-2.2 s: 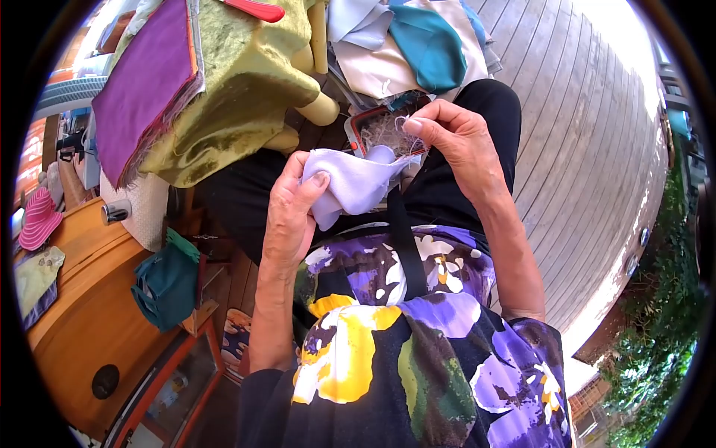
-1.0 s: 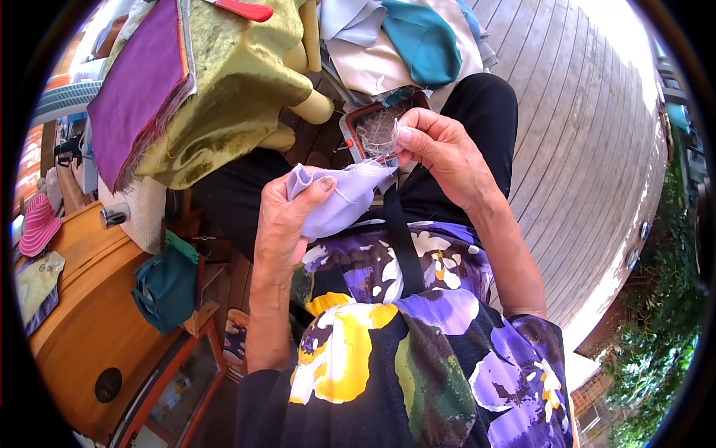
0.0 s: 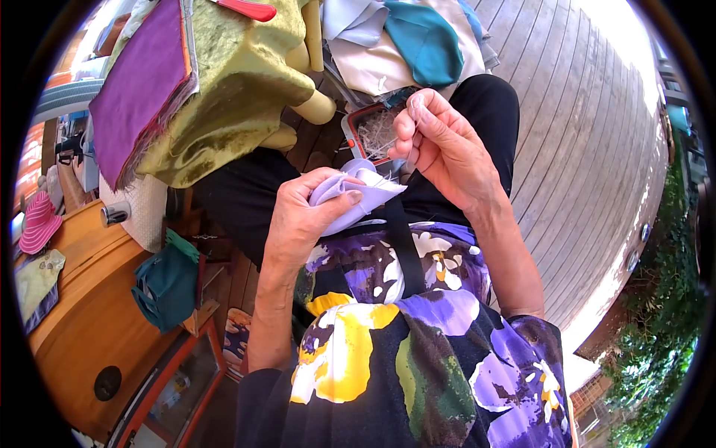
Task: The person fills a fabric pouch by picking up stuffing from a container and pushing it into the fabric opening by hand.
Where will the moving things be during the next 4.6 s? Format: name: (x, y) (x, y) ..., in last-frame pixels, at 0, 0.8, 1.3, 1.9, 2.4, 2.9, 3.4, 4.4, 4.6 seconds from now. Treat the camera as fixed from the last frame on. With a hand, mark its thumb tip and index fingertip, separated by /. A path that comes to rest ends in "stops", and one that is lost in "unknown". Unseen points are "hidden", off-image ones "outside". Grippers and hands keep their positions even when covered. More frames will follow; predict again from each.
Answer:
lavender fabric piece: (358, 196) (349, 184) (355, 188) (352, 189) (349, 186) (353, 185) (354, 185) (347, 189) (344, 191)
tuft of loose pale threads: (407, 129) (393, 143) (358, 159) (389, 134) (358, 169) (367, 161) (371, 148) (371, 139) (352, 158)
left hand: (356, 197)/(355, 187) (346, 189)/(340, 173) (336, 183)/(338, 180) (328, 177)/(331, 177) (322, 169)/(328, 169) (322, 169)/(329, 171) (328, 172)/(332, 172) (310, 169)/(327, 167) (317, 170)/(331, 169)
right hand: (427, 104)/(414, 112) (400, 143)/(386, 127) (360, 161)/(364, 162) (406, 121)/(393, 128) (362, 173)/(364, 160) (373, 157)/(373, 153) (370, 156)/(373, 144) (376, 144)/(375, 144) (357, 164)/(360, 154)

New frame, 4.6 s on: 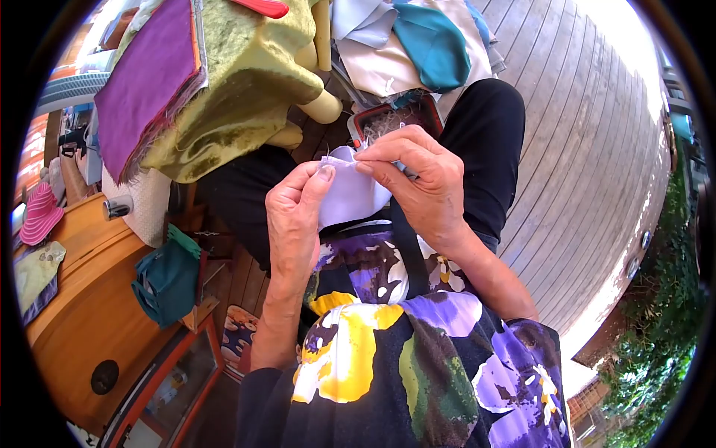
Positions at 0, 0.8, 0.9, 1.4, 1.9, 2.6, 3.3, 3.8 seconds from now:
lavender fabric piece: (352, 190) (355, 196) (358, 192) (362, 194) (363, 194) (326, 175) (308, 177) (259, 119)
tuft of loose pale threads: (361, 158) (369, 167) (379, 148) (374, 139) (381, 133) (382, 119) (381, 139) (384, 143)
left hand: (325, 168)/(340, 168) (338, 175)/(348, 176) (337, 172)/(351, 174) (343, 174)/(352, 177) (345, 175)/(355, 182) (273, 151)/(287, 147) (260, 148)/(283, 141) (140, 108)/(184, 76)
right hand: (366, 164)/(369, 154) (371, 170)/(378, 162) (380, 160)/(386, 153) (376, 144)/(372, 143) (387, 130)/(378, 138) (390, 108)/(382, 105) (394, 170)/(381, 126) (392, 145)/(386, 143)

